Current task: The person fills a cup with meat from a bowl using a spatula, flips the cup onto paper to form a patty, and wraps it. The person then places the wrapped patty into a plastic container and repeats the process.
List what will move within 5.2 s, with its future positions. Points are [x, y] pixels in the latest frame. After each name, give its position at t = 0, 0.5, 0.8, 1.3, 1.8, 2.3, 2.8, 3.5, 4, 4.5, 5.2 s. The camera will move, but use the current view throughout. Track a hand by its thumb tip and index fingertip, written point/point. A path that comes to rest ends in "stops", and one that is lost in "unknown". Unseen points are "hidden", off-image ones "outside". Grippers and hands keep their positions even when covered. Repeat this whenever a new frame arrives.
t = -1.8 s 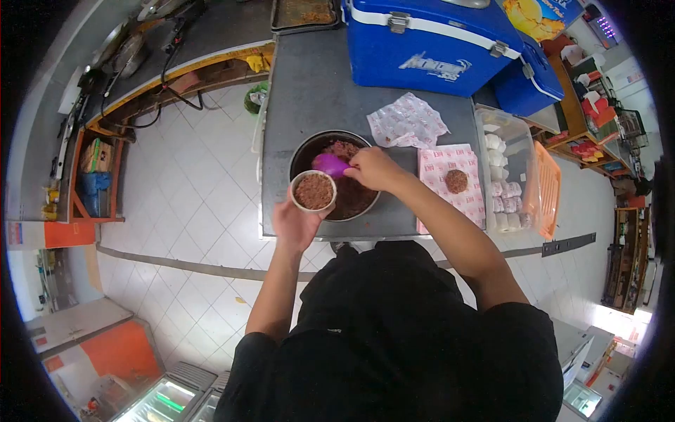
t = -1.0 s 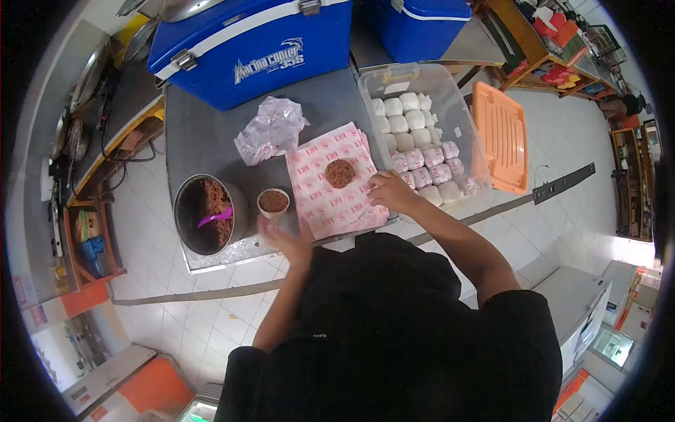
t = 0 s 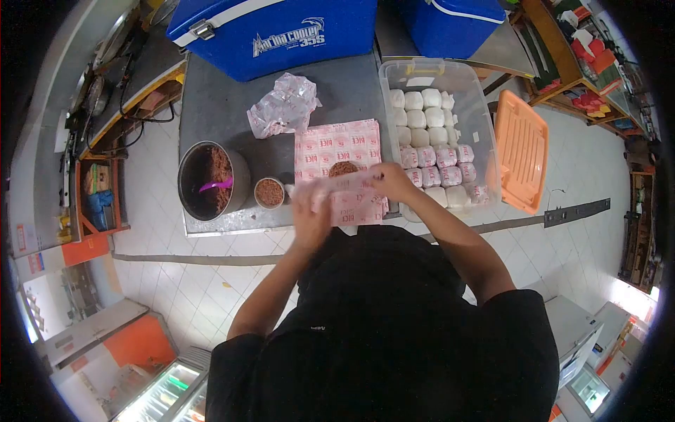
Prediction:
small white cup: [269, 193] [269, 193] [269, 193] [269, 193] [269, 193] [269, 193] [269, 193] [272, 192] [333, 170] [180, 178] [169, 187]
pink printed wrapping paper: [340, 177] [338, 165] [338, 164] [337, 169] [341, 173] [346, 172] [362, 177] [468, 163] [448, 154] stops
left hand: [329, 204]/[326, 188] [363, 199]/[351, 170] [364, 196]/[354, 167] [342, 204]/[337, 183] [323, 192]/[324, 181] [331, 172]/[329, 169] [362, 168]/[355, 150] [293, 196]/[246, 184] [332, 185]/[331, 156] [196, 184]/[175, 174] [183, 192]/[166, 183]
right hand: [363, 183]/[369, 176] [360, 145]/[377, 140] [365, 154]/[366, 150] [349, 189]/[349, 170] [367, 184]/[367, 176] [357, 167]/[360, 165] [361, 182]/[366, 170] [473, 176]/[462, 164] [430, 133]/[427, 113] [225, 170]/[222, 158] [222, 176]/[226, 172]

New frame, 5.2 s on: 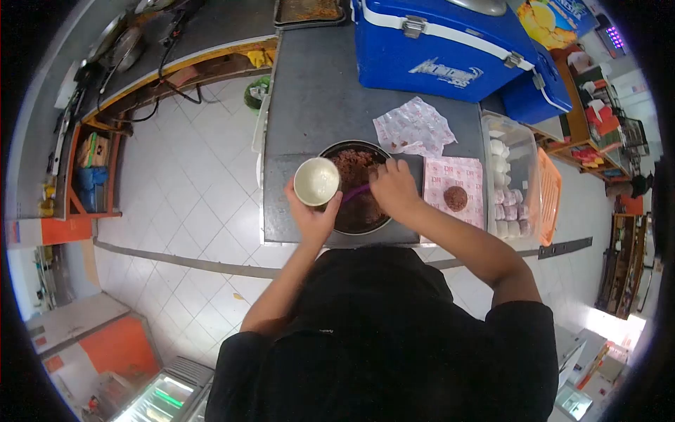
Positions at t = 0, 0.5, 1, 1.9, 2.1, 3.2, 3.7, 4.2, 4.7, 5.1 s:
small white cup: [316, 181] [318, 173] [311, 161] [327, 165] [333, 164] [319, 169] [364, 182] [356, 184] [335, 174] [354, 187]
purple plastic spatula: [355, 192] [358, 189] [356, 171] [372, 176] [371, 189] [392, 186] [400, 168] [392, 178] [365, 206] [383, 170]
left hand: [339, 192]/[300, 174] [337, 181]/[298, 167] [329, 172]/[295, 156] [347, 173]/[311, 156] [352, 175]/[315, 153] [317, 179]/[308, 146] [340, 167]/[363, 164] [331, 168]/[343, 160] [319, 170]/[316, 153] [324, 174]/[341, 161]
right hand: [380, 184]/[381, 181] [381, 186]/[383, 182] [370, 190]/[370, 189] [391, 190]/[392, 192] [388, 203]/[391, 203] [406, 193]/[402, 189] [418, 190]/[419, 185] [412, 191]/[415, 192] [389, 209]/[387, 207] [407, 193]/[408, 185]

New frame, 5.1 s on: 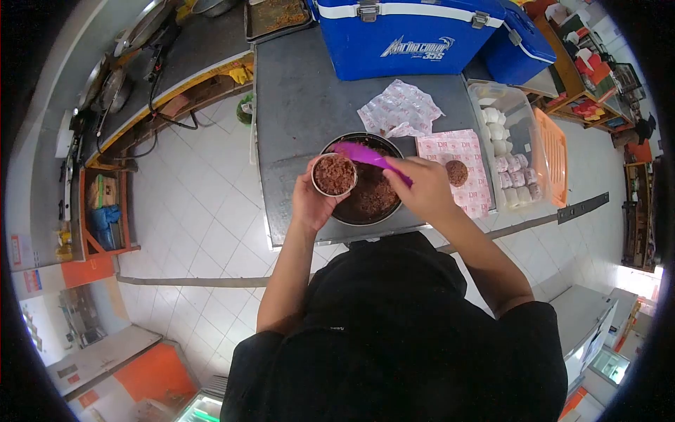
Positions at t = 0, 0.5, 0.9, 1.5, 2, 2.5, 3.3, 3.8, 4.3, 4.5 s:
small white cup: [334, 175] [338, 180] [345, 245] [413, 206] stops
purple plastic spatula: [364, 155] [348, 176] [375, 176] stops
left hand: [310, 170]/[325, 155] [319, 173]/[329, 163] [351, 268]/[340, 233] [440, 210]/[427, 195] [454, 204]/[456, 194] [482, 211]/[480, 185] [475, 186]/[473, 164] [454, 198]/[451, 184] [444, 192]/[445, 179] [446, 174]/[442, 167]
right hand: [389, 172]/[389, 164] [364, 186]/[376, 190] [418, 196]/[411, 180] [488, 212]/[484, 195] [492, 194]/[486, 188] [482, 162]/[479, 159] [477, 153]/[470, 147] [461, 185]/[457, 178] [475, 188]/[472, 176] [469, 172]/[466, 165]

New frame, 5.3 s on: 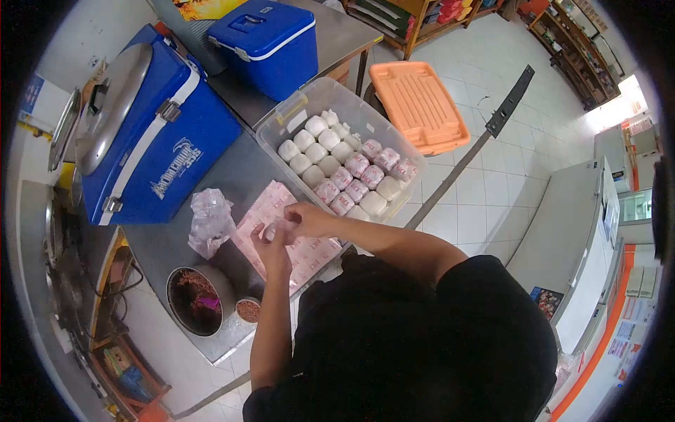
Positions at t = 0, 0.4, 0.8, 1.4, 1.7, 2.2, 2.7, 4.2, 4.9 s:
small white cup: [249, 309] [249, 309] [249, 309] [252, 293] [267, 255] [191, 318] [154, 310] [173, 316] [173, 341]
purple plastic spatula: [208, 302] [208, 302] [208, 302] [208, 302] [208, 302] [208, 302] [206, 311] [186, 306] [204, 298]
pink printed wrapping paper: [280, 230] [337, 151] [314, 179] [316, 182] [312, 179] hidden hidden hidden hidden
left hand: [279, 226]/[263, 223] [290, 251]/[256, 234] [270, 308]/[230, 326] [268, 291]/[237, 295] [279, 261]/[257, 241] [206, 319]/[182, 319] [164, 311]/[148, 312] [162, 320]/[164, 306] [182, 346]/[170, 330]
right hand: [286, 239]/[291, 224] [338, 157]/[337, 141] [312, 176]/[306, 172] [314, 181]/[305, 182] [291, 163]/[286, 155] [211, 260]/[206, 252] [212, 313]/[217, 309] [186, 322]/[198, 320] [198, 291]/[195, 283]

